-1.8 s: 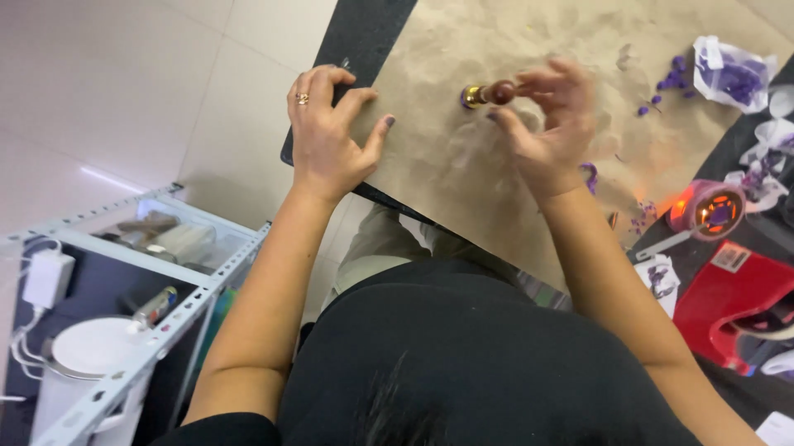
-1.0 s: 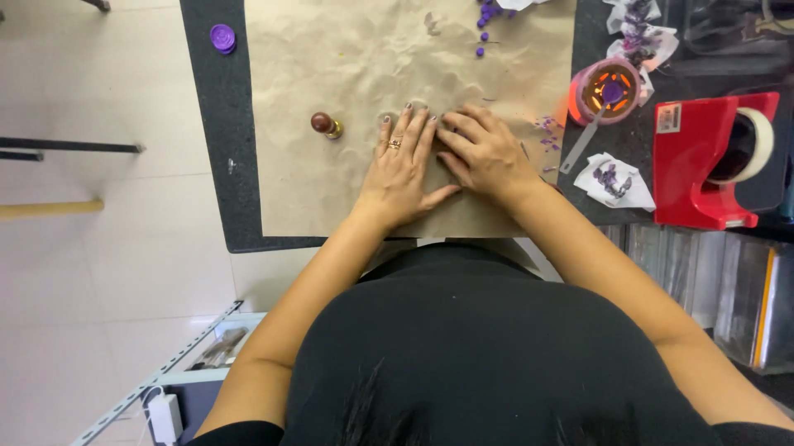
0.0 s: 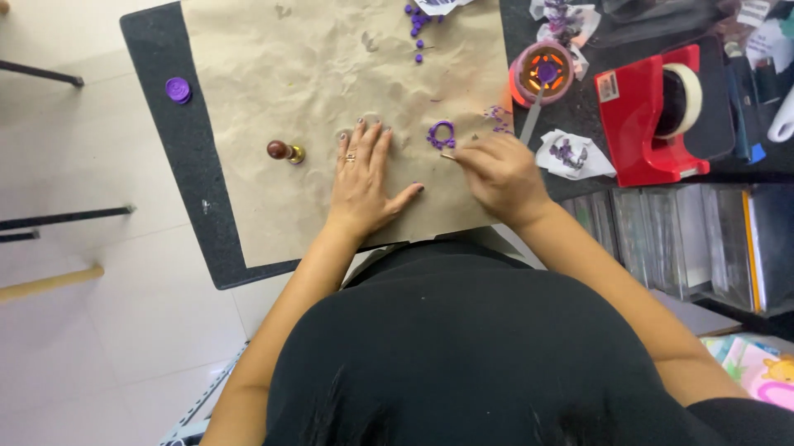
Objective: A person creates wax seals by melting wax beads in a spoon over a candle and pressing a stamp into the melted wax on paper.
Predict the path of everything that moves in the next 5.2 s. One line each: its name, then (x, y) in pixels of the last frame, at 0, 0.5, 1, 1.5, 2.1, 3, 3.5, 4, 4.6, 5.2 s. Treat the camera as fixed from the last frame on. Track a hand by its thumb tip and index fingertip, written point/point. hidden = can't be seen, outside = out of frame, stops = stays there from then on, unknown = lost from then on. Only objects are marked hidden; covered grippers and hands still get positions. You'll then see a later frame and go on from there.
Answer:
cotton swab: (449, 156) (461, 160) (452, 154) (521, 108) (571, 65) (565, 70) (584, 55) (564, 71) stops
left hand: (422, 191)/(389, 133) (459, 186)/(452, 167) (449, 166)/(446, 150) (464, 150)/(453, 132) (523, 133)/(535, 136) (528, 129)/(538, 131) stops
right hand: (464, 156)/(451, 154) (524, 182)/(525, 182) (470, 164)/(466, 164) (540, 111)/(535, 109) (593, 65)/(581, 62) (578, 69)/(573, 75) (606, 58)/(593, 53) (580, 74)/(569, 72) (582, 69)/(577, 70) (580, 70)/(575, 67)

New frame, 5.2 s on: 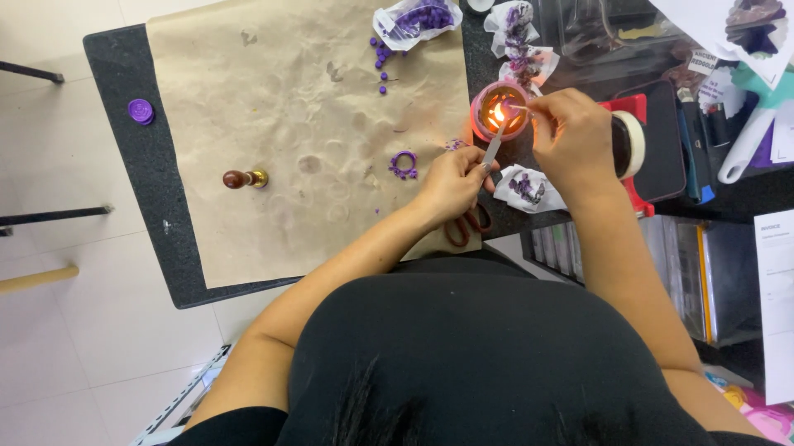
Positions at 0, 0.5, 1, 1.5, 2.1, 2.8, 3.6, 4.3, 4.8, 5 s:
small metal wax melting spoon: (498, 136) (498, 137) (500, 134) (504, 133) (504, 135) (503, 136) (504, 136) (503, 138) (462, 148) (448, 160)
cotton swab: (520, 108) (523, 109) (531, 107) (533, 119) (535, 123) (537, 122) (526, 124) (534, 129) (527, 189) (525, 190)
left hand: (483, 165)/(496, 167) (483, 164)/(495, 166) (486, 165)/(498, 165) (488, 164)/(500, 165) (488, 166)/(501, 167) (488, 166)/(501, 167) (491, 165)/(502, 166) (488, 166)/(502, 168) (453, 180)/(464, 178) (445, 191)/(449, 199)
right hand: (532, 111)/(528, 108) (532, 106)/(542, 117) (543, 110)/(546, 114) (546, 119)/(544, 129) (549, 121)/(538, 140) (541, 126)/(545, 131) (533, 130)/(531, 136) (537, 136)/(541, 142) (534, 197)/(537, 197) (496, 185)/(495, 186)

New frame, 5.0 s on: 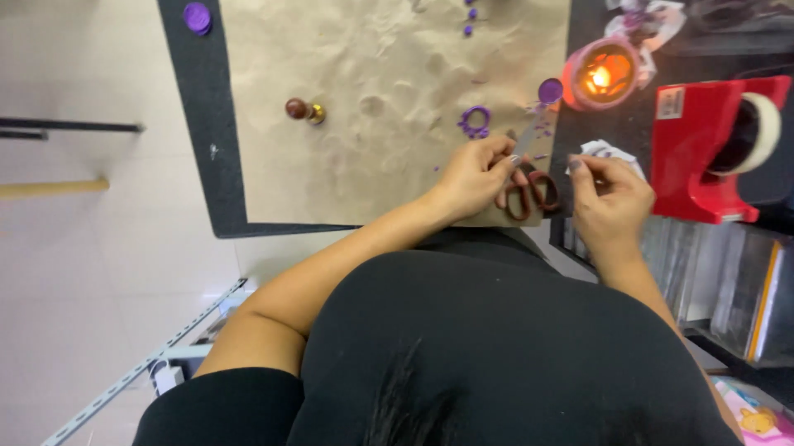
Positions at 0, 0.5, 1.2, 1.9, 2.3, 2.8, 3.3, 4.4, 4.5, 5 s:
small metal wax melting spoon: (533, 123) (449, 120) (428, 98) (425, 96) stops
left hand: (518, 158)/(520, 168) (440, 162)/(443, 156) (377, 169)/(370, 178) (376, 169)/(371, 177) (415, 160)/(395, 118) (444, 143)/(414, 93) (452, 142)/(419, 91) (456, 137)/(438, 113) (458, 136)/(432, 95) (452, 137)/(426, 85)
right hand: (578, 160)/(575, 161) (459, 134)/(456, 137) (452, 107)/(447, 116) (450, 105)/(446, 115) (452, 106)/(445, 115) (453, 105)/(447, 114) (452, 99)/(451, 111) stops

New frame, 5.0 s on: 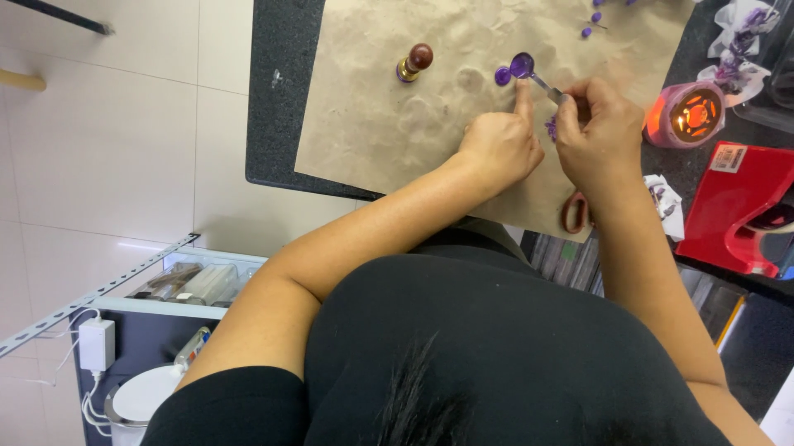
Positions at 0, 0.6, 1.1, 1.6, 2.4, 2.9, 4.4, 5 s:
small metal wax melting spoon: (540, 82) (539, 82) (541, 83) (541, 92) (535, 92) (574, 92) (704, 230) (692, 149)
left hand: (530, 137)/(519, 78) (531, 137)/(520, 78) (518, 154)/(520, 121) (437, 171)/(430, 164) (340, 126)/(339, 123) (346, 132)/(346, 135) (349, 126)/(345, 135) (350, 127)/(339, 125)
right hand: (570, 102)/(561, 107) (567, 102)/(563, 104) (567, 104)/(564, 104) (556, 111)/(547, 108) (555, 112)/(549, 110) (576, 121)/(571, 119) (678, 245)/(677, 241) (651, 172)/(657, 157)

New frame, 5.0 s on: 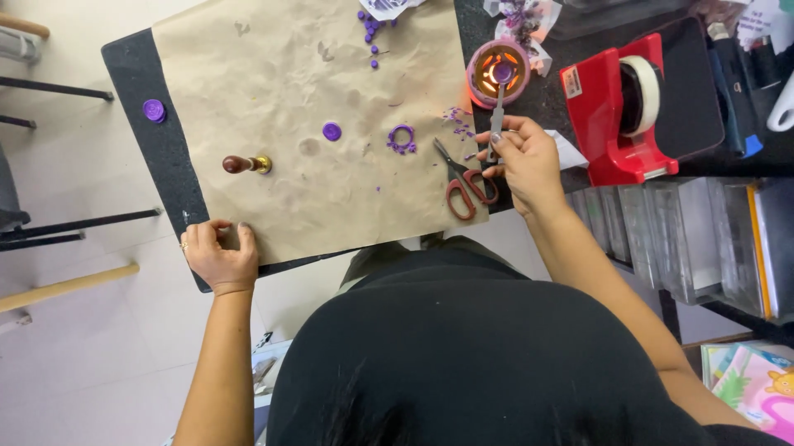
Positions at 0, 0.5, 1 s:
left hand: (242, 224)/(228, 229) (235, 227)/(223, 232) (220, 231)/(213, 238)
right hand: (494, 137)/(495, 121) (521, 150)/(530, 128) (381, 67)/(369, 65)

